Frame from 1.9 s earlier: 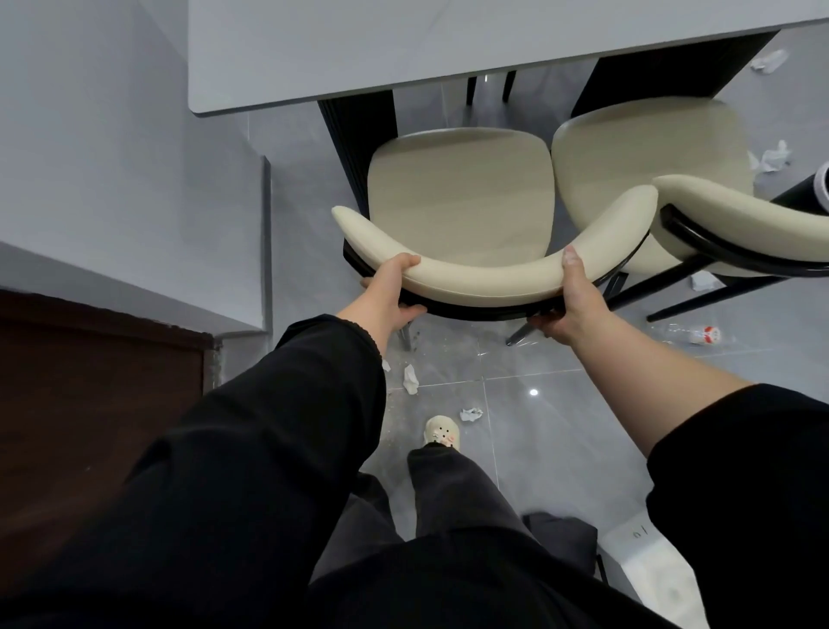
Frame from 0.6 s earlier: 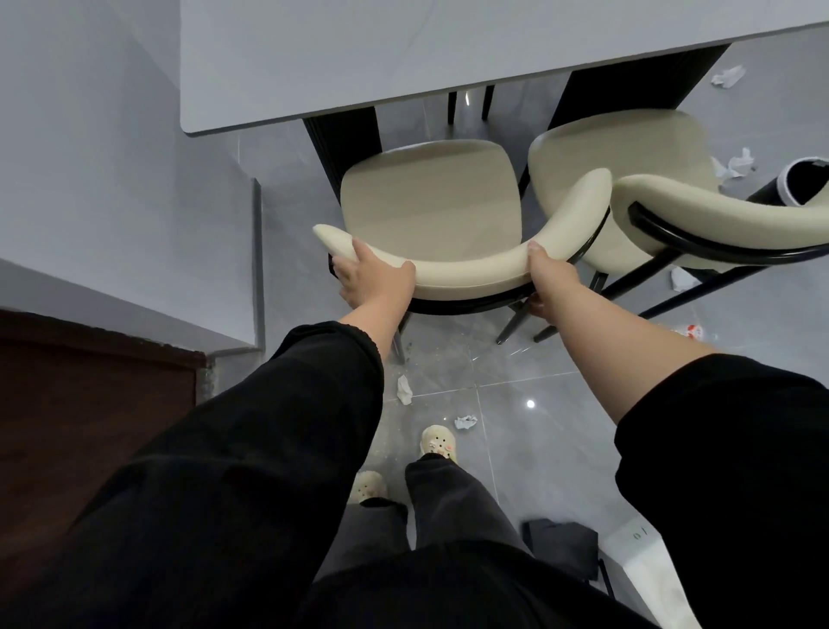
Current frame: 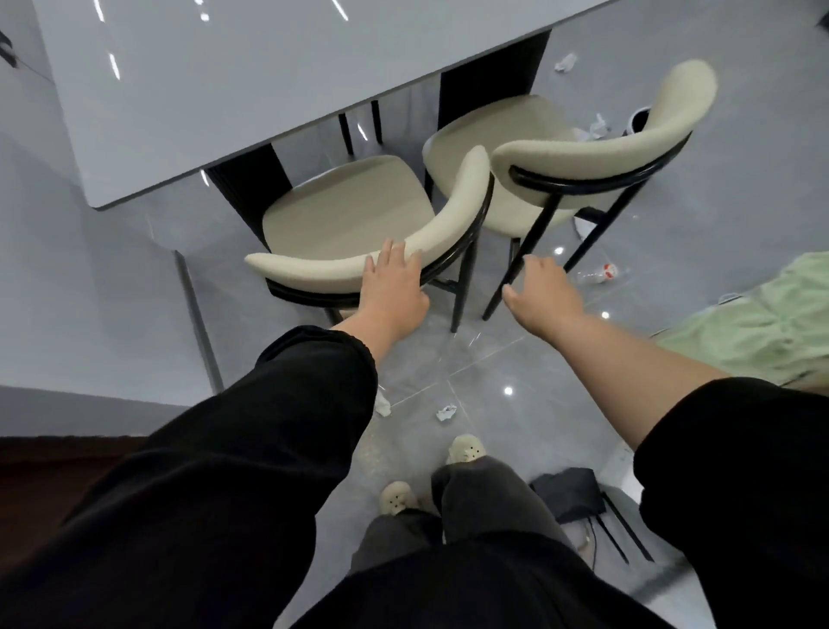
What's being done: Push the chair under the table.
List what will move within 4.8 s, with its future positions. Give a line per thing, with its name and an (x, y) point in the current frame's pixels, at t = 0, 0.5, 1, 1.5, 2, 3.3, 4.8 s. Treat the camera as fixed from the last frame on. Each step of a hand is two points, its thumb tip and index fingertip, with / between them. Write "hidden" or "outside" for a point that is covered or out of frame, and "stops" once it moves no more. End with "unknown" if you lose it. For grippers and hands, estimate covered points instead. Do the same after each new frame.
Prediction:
left hand: (418, 287)/(415, 244) (644, 222)/(658, 184) (771, 152)/(792, 118) (794, 90)/(804, 65) (807, 27)/outside outside outside
right hand: (508, 282)/(526, 262) (734, 255)/(751, 237) outside outside outside outside outside

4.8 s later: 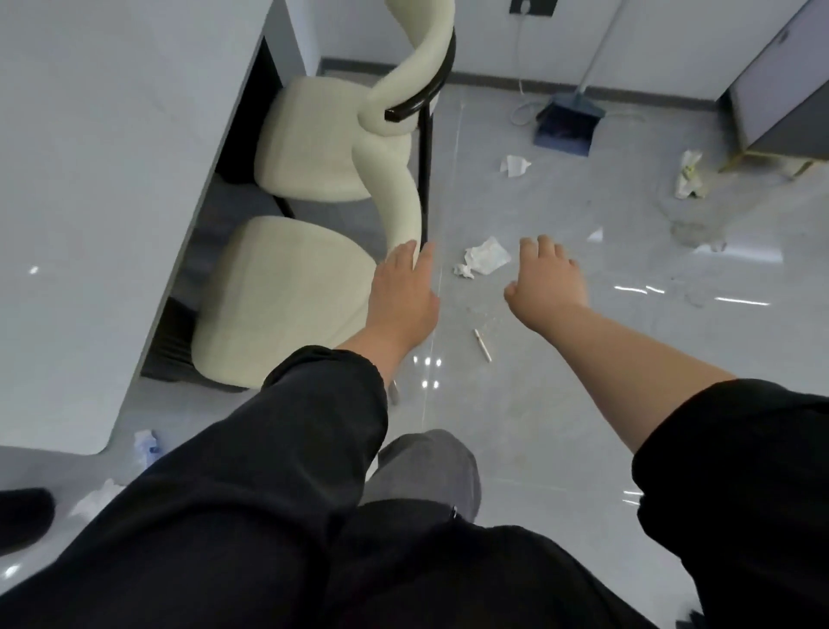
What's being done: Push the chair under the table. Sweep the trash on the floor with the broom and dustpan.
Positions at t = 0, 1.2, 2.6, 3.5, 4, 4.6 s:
blue broom with white shaft: (589, 71) (589, 71) outside outside outside outside
blue long-handled dustpan: (567, 127) (567, 127) (575, 117) (524, 117) (516, 80) (470, 109)
left hand: (422, 286)/(423, 239) outside outside outside outside outside
right hand: (516, 280)/(528, 243) outside outside outside outside outside

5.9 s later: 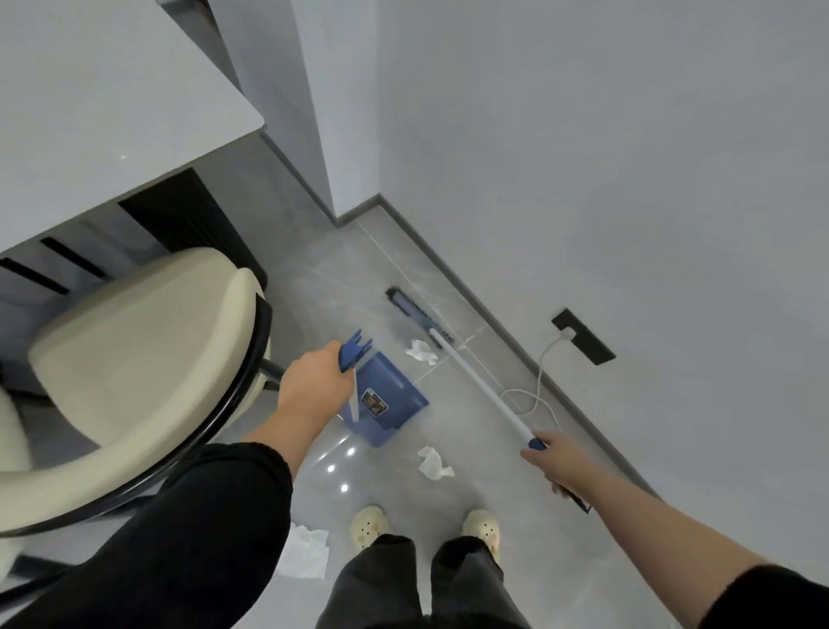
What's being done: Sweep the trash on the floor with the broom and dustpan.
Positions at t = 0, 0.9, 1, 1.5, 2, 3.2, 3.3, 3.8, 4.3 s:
blue broom with white shaft: (477, 379) (460, 384) (463, 397) (495, 533) outside outside outside outside outside
blue long-handled dustpan: (381, 399) (375, 414) (376, 427) (394, 614) outside outside outside outside outside
twisted white tissue: (421, 351) (421, 358) (425, 368) (441, 463) (421, 601) outside outside outside outside
crumpled white tissue: (434, 464) (434, 464) (434, 464) (434, 464) (441, 534) outside outside outside outside
large white tissue: (303, 553) (303, 553) (303, 553) (303, 553) hidden outside outside outside outside
small white tissue wad: (263, 544) (263, 544) (263, 544) (263, 544) hidden hidden outside outside hidden
left hand: (346, 364)/(339, 364) (325, 382)/(318, 379) (326, 395)/(316, 397) (320, 596)/(304, 597) outside outside outside outside outside
right hand: (529, 451)/(535, 458) (506, 453)/(500, 424) (506, 468)/(501, 439) (554, 628)/(545, 582) outside outside outside outside outside

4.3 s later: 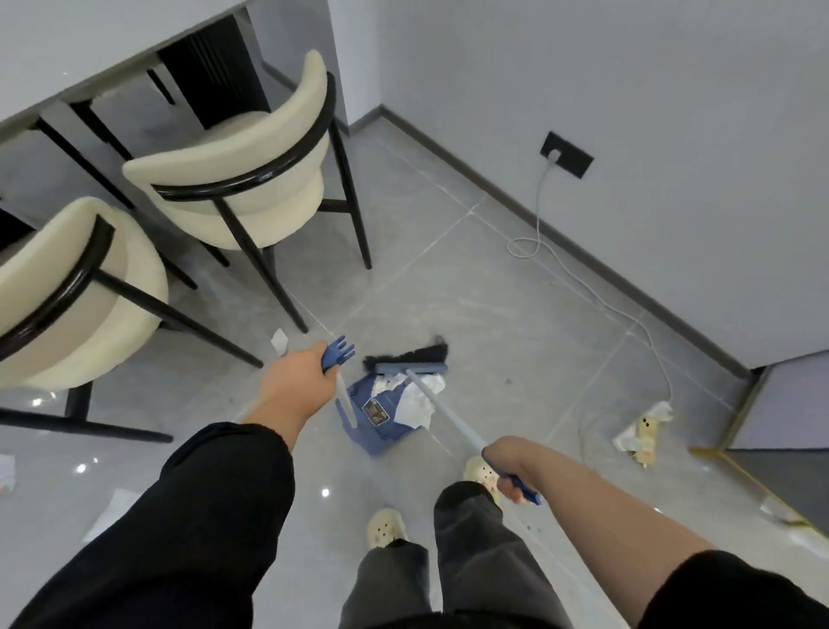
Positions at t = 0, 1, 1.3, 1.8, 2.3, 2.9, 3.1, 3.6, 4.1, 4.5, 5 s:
blue broom with white shaft: (449, 415) (430, 416) (416, 352) (408, 406) (400, 356) (424, 350) (415, 404) (417, 419) (436, 413) (389, 486) (393, 499)
blue long-handled dustpan: (382, 411) (374, 433) (351, 417) (345, 418) (348, 404) (357, 408) (356, 410) (347, 429) (340, 471) (340, 470) (336, 478)
twisted white tissue: (389, 383) (371, 400) (356, 376) (342, 410) hidden hidden hidden hidden hidden hidden hidden
large white tissue: (414, 406) (384, 434) (362, 421) (362, 420) (359, 411) (368, 415) (370, 418) (360, 435) (349, 478) stops
left hand: (331, 358)/(322, 364) (314, 404)/(308, 416) (299, 403)/(294, 415) (292, 406)/(295, 418) (294, 410)/(293, 415) (291, 410)/(288, 416) (294, 409)/(294, 415) (275, 437)/(274, 437) (248, 457)/(252, 452) (239, 459)/(249, 453) (256, 460)/(261, 457)
right hand: (500, 465)/(503, 480) (496, 461)/(500, 477) (469, 383)/(471, 387) (495, 430)/(482, 431) (442, 399)/(437, 401) (470, 385)/(473, 400) (472, 450)/(479, 459) (472, 464)/(474, 468) (488, 464)/(494, 473) (454, 534)/(461, 543) (442, 554)/(439, 562)

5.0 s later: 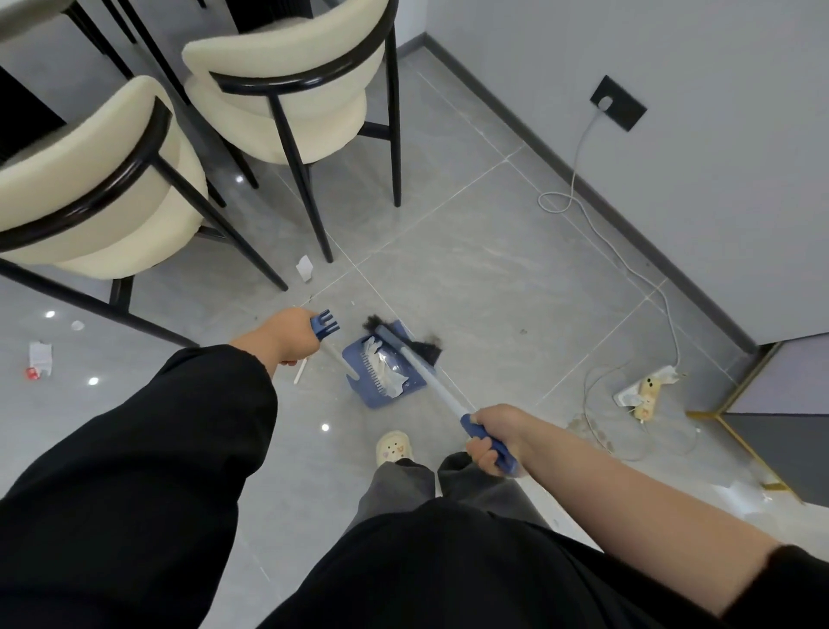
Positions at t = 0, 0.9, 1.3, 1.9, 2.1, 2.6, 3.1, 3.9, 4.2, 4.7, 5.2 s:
blue broom with white shaft: (437, 385) (489, 373) (482, 431) (331, 349) (288, 327) (281, 317) (251, 383) (313, 432) (341, 439) (340, 351) (326, 470)
blue long-handled dustpan: (382, 367) (407, 410) (413, 431) (276, 420) (217, 401) (188, 381) (139, 479) (137, 532) (175, 501) (205, 474) (168, 528)
large white tissue: (389, 379) (411, 419) (418, 438) (283, 425) (224, 406) (197, 386) (147, 486) (146, 539) (183, 509) (212, 484) (173, 540)
small white paper scrap: (304, 268) (304, 268) (304, 268) (304, 268) (304, 268) (303, 291) (301, 322) (330, 282) stops
thin white stick: (301, 371) hidden hidden hidden hidden hidden (286, 367) (336, 377) (353, 380) stops
left hand: (312, 342)/(316, 340) (328, 388)/(325, 398) (322, 408)/(323, 423) (142, 414)/(149, 408) (115, 396)/(118, 393) (72, 392)/(75, 385) (0, 473)/(21, 461) (23, 533)/(27, 540) (71, 497)/(78, 506) (105, 467)/(95, 490) (82, 496)/(63, 528)
right hand: (477, 436)/(478, 437) (544, 427)/(557, 436) (554, 469)/(564, 485) (399, 371)/(389, 360) (358, 335)/(356, 328) (333, 332)/(343, 343) (307, 414)/(312, 397) (374, 453)/(384, 440) (411, 465)/(414, 462) (393, 380)/(397, 385) (381, 508)/(384, 534)

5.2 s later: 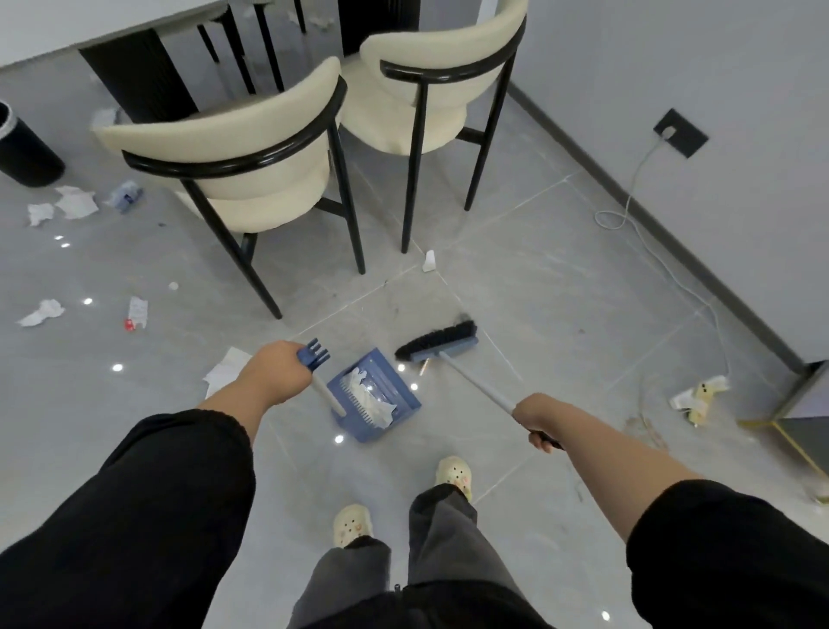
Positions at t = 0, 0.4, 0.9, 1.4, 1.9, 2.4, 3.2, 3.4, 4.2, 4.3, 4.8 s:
blue broom with white shaft: (477, 383) (467, 314) (450, 274) (450, 368) (456, 382) (432, 405) (417, 454) (410, 454) (437, 478) (454, 475) (415, 503)
blue long-handled dustpan: (372, 396) (352, 380) (365, 307) (338, 369) (322, 424) (352, 402) (352, 435) (351, 442) (372, 464) (367, 467) (356, 474)
large white tissue: (376, 406) (357, 389) (370, 316) (343, 379) (325, 434) (354, 414) (355, 448) (357, 455) (374, 480) (367, 482) (357, 492)
small white paper scrap: (429, 261) (429, 261) (427, 248) (432, 307) (425, 360) hidden hidden hidden hidden hidden hidden
thin white stick: (425, 366) (425, 366) (425, 366) (425, 366) (425, 366) (419, 376) (357, 402) hidden hidden hidden hidden
left hand: (303, 361)/(300, 377) (284, 334)/(289, 343) (303, 292)/(305, 290) (274, 333)/(270, 349) (266, 370)/(266, 383) (301, 373)/(304, 377) (280, 410)/(279, 411) (280, 418)/(277, 415) (293, 423)/(292, 417) (286, 424)/(282, 423) (284, 427)/(282, 427)
right hand: (531, 415)/(535, 437) (510, 362)/(502, 362) (489, 301)/(491, 313) (490, 413)/(489, 408) (496, 433)/(495, 435) (460, 454)/(458, 463) (460, 507)/(461, 517) (486, 511)/(478, 519) (490, 552)/(478, 553) (498, 550)/(485, 547) (470, 570)/(460, 589)

